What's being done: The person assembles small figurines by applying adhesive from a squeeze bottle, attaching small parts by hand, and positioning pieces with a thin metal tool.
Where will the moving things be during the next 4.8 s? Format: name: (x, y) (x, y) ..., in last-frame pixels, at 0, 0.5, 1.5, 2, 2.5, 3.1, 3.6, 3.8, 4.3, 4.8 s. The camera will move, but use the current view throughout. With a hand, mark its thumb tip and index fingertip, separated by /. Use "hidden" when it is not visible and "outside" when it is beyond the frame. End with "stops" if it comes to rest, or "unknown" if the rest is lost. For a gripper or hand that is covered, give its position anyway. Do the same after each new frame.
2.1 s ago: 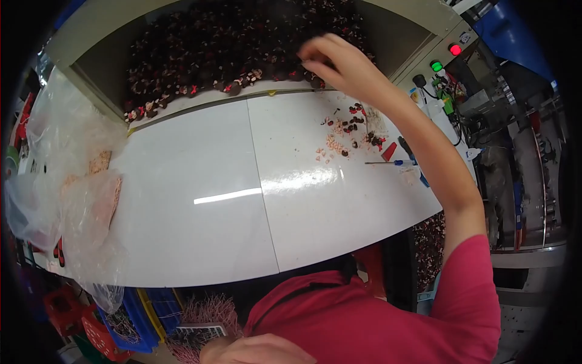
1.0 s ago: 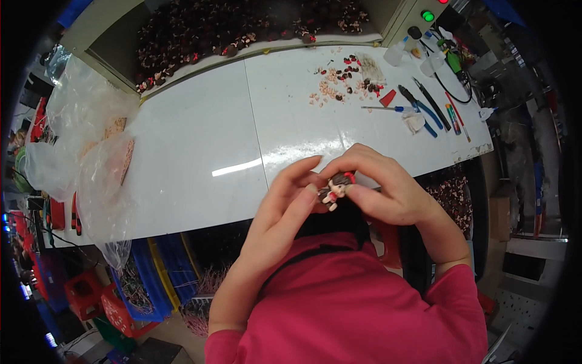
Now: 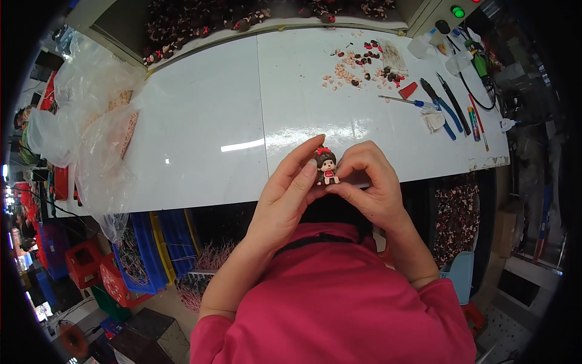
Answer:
brown doll figurine with red bow: (326, 167) (324, 168) (325, 168) (326, 171) (324, 171) (337, 171) (332, 172) (331, 173) stops
left hand: (311, 163)/(320, 139) (307, 168)/(317, 141) (320, 179)/(324, 149) (325, 182)/(329, 153) (323, 183)/(331, 154) (324, 176)/(333, 148) (312, 172)/(328, 148) (313, 174)/(328, 149) stops
right hand: (331, 189)/(342, 174) (329, 193)/(338, 176) (336, 181)/(343, 168) (336, 184)/(343, 172) (335, 186)/(341, 175) (337, 185)/(351, 165) (333, 183)/(346, 165) stops

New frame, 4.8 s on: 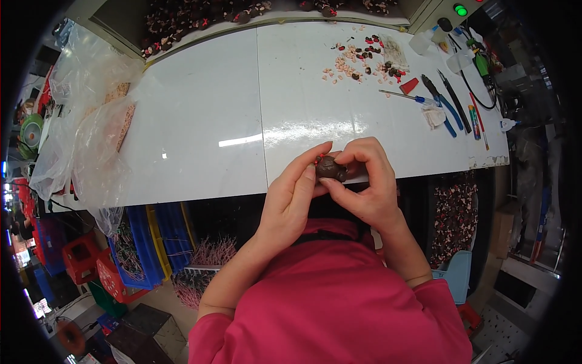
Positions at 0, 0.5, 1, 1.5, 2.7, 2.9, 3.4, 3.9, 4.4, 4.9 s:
left hand: (310, 167)/(327, 145) (309, 167)/(327, 145) (311, 166)/(327, 145) (313, 165)/(328, 145) (298, 150)/(320, 139) (306, 153)/(325, 144) (306, 152)/(322, 149) (311, 152)/(329, 148) (341, 180)/(343, 147) (341, 182)/(345, 155)

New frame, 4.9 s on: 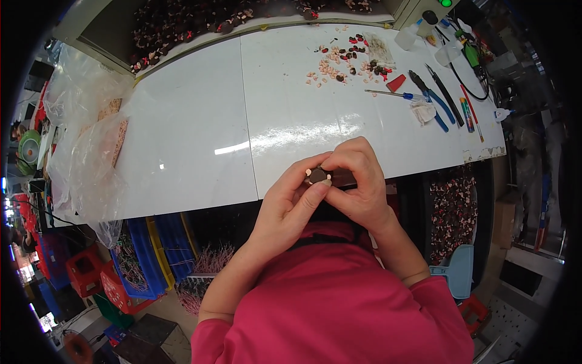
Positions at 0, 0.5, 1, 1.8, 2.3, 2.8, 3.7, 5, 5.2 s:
brown doll figurine with red bow: (317, 176) (289, 152) (297, 151) (296, 162) (297, 161) (298, 160) (306, 152) (307, 153) (331, 152)
squeeze bottle with blue needle tip: (406, 37) (406, 37) (414, 32) (388, 161) (388, 162) (404, 98) (412, 33) stops
left hand: (324, 185)/(327, 157) (298, 165)/(297, 134) (304, 166)/(298, 134) (306, 177)/(297, 145) (306, 178)/(297, 146) (308, 176)/(298, 146) (311, 166)/(305, 138) (312, 160)/(308, 139) (322, 158)/(318, 137)
right hand: (320, 181)/(328, 163) (421, 109)/(435, 91) (399, 34)/(408, 35) (360, 186)/(377, 151) (357, 184)/(374, 152) unknown

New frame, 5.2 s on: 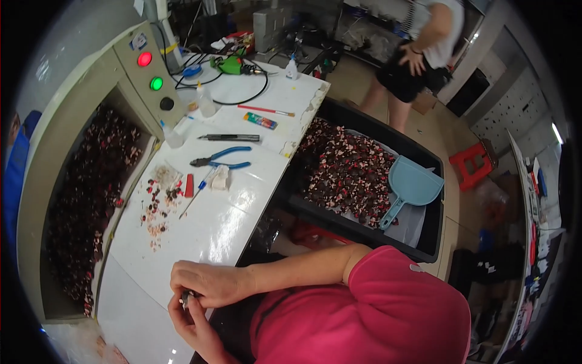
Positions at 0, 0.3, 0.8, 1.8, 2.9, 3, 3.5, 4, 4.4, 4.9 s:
brown doll figurine with red bow: (187, 297) (190, 295) (184, 300) (182, 304) (184, 306) (184, 306) (185, 309) stops
left hand: (189, 302)/(180, 291) (191, 298)/(183, 287) (189, 303)/(179, 293) (191, 307)/(181, 296) (190, 312)/(179, 301) (189, 312)/(179, 302) (189, 318)/(178, 307) (191, 321)/(179, 310) (191, 322)/(181, 312) (192, 326)/(183, 314)

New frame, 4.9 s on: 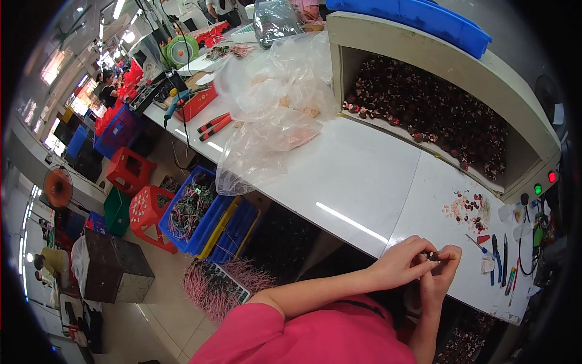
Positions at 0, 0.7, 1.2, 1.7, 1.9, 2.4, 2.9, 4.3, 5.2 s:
brown doll figurine with red bow: (433, 257) (432, 258) (430, 259) (430, 258) (430, 258) (431, 261) (433, 253) (434, 251) (471, 299)
left hand: (429, 265)/(430, 253) (428, 266)/(429, 254) (426, 269)/(428, 257) (426, 267)/(428, 257) (426, 267)/(429, 255) (428, 271)/(430, 258) (432, 263)/(436, 250) (428, 245)/(434, 236) (387, 283)/(392, 281)
right hand: (421, 261)/(440, 257) (421, 260)/(439, 258) (420, 260)/(438, 260) (421, 260)/(439, 259) (420, 259)/(439, 259) (422, 264)/(440, 263) (428, 258)/(444, 253) (428, 260)/(446, 250) (464, 304)/(474, 295)

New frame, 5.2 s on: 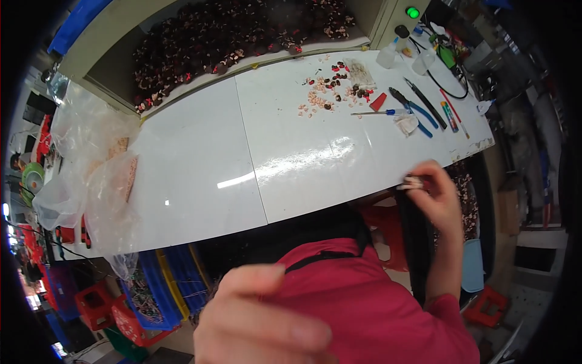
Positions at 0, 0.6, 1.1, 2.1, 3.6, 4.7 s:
brown doll figurine with red bow: hidden hidden hidden (298, 98) (314, 179) (312, 183)
left hand: (214, 332)/(215, 329) (59, 325)/(92, 343) (73, 241)/(87, 234) outside (301, 189)/(303, 163) (303, 193)/(299, 163)
right hand: (407, 195)/(411, 177) (370, 106)/(366, 96) outside (301, 104)/(299, 84) (322, 197)/(326, 183) (318, 202)/(321, 181)

